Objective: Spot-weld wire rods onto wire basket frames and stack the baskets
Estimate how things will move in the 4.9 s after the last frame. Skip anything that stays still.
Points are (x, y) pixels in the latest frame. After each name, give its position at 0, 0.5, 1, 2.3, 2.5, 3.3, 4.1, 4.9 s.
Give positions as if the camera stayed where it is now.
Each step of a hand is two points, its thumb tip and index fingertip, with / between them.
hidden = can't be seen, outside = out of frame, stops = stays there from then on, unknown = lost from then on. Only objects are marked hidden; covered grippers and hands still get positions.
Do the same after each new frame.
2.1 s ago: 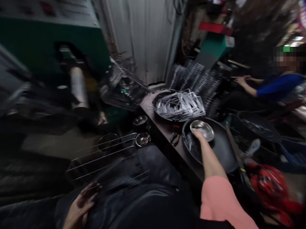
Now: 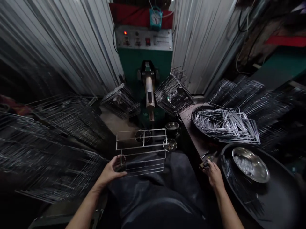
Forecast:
narrow wire basket: (142, 151) (149, 163) (151, 167) (150, 166) (149, 167) (149, 165) (148, 168) (150, 171)
dark-handled pliers: (207, 162) (189, 164) (174, 180) (165, 167) (163, 167) (166, 169) (164, 173) (166, 181)
left hand: (126, 173)/(124, 157) (128, 180)/(129, 160) (128, 180)/(128, 160) (142, 170)/(145, 159) (141, 165)/(145, 158) (140, 166)/(148, 161) (137, 183)/(145, 179) (146, 179)/(144, 175)
right hand: (207, 159)/(206, 160) (189, 174)/(189, 174) (175, 191)/(178, 187) (167, 175)/(178, 175) (166, 175)/(177, 177) (169, 178)/(177, 182) (168, 182)/(177, 186) (170, 190)/(174, 187)

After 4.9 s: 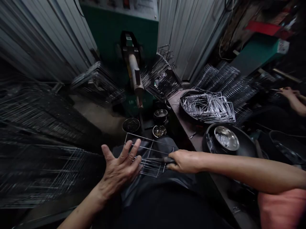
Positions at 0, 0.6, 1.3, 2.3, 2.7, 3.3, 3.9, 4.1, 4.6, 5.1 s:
narrow wire basket: (146, 155) (144, 158) (150, 141) (143, 126) (141, 122) (141, 114) (140, 114) (141, 113) (140, 124) outside
dark-handled pliers: (164, 160) (164, 161) (199, 149) (199, 133) hidden hidden hidden hidden hidden hidden
left hand: (143, 162)/(141, 159) (139, 167)/(144, 140) (141, 145)/(142, 129) (141, 127)/(138, 115) (140, 121)/(136, 109) (139, 110)/(134, 101) (139, 107)/(133, 98) (139, 108)/(133, 99) (132, 128)/(129, 114) outside
right hand: (168, 167)/(170, 164) (168, 169)/(170, 167) (198, 142)/(196, 145) (153, 128)/(151, 113) (151, 121)/(149, 106) (149, 110)/(146, 97) (148, 108)/(146, 95) (148, 108)/(147, 96) (154, 128)/(150, 110) (159, 138)/(157, 129)

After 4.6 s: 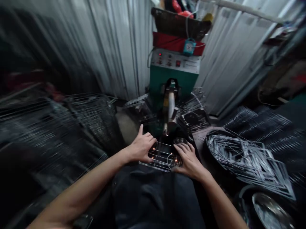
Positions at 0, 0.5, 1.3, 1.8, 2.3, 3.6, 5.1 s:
narrow wire basket: (160, 156) (67, 144) (62, 146) hidden hidden hidden hidden
wide wire basket frame: hidden hidden hidden hidden (75, 160) (63, 152) hidden
left hand: (152, 158)/(154, 143) (62, 157)/(46, 141) (57, 139)/(41, 141) (61, 166)/(48, 178) (67, 169)/(59, 178) (29, 171)/(35, 174) unknown
right hand: (173, 165)/(174, 145) (173, 176)/(173, 164) (176, 177)/(174, 172) (166, 175)/(166, 170) (165, 179)/(163, 174) (102, 137)/(102, 138) (251, 186)/(256, 183)

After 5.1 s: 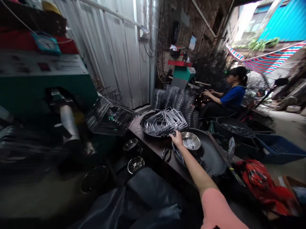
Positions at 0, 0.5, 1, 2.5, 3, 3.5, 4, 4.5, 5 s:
rectangular wire loop: hidden hidden hidden hidden (171, 122) (144, 143) (132, 160) (111, 222) outside
right hand: (170, 134)/(172, 130) (161, 122)/(162, 119) (171, 125)/(168, 123) (170, 123)/(170, 123) (176, 121)/(174, 121) (164, 132)/(163, 132) (152, 144)/(152, 145) (153, 177)/(145, 180) (150, 215)/(135, 215)

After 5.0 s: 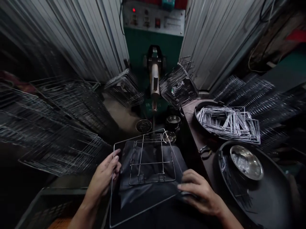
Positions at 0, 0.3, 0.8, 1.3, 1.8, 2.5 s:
rectangular wire loop: (146, 175) (146, 159) (149, 157) (150, 160) (151, 160) (151, 162)
left hand: (121, 156)/(121, 151) (128, 142)/(128, 138) (133, 142)/(132, 139) (134, 144)/(133, 141) (134, 150)/(132, 146) (136, 153)/(136, 147)
right hand: (185, 195)/(178, 184) (171, 155)/(171, 145) (171, 147)/(169, 142) (171, 150)/(170, 145) (171, 151)/(169, 145) (171, 153)/(169, 146)

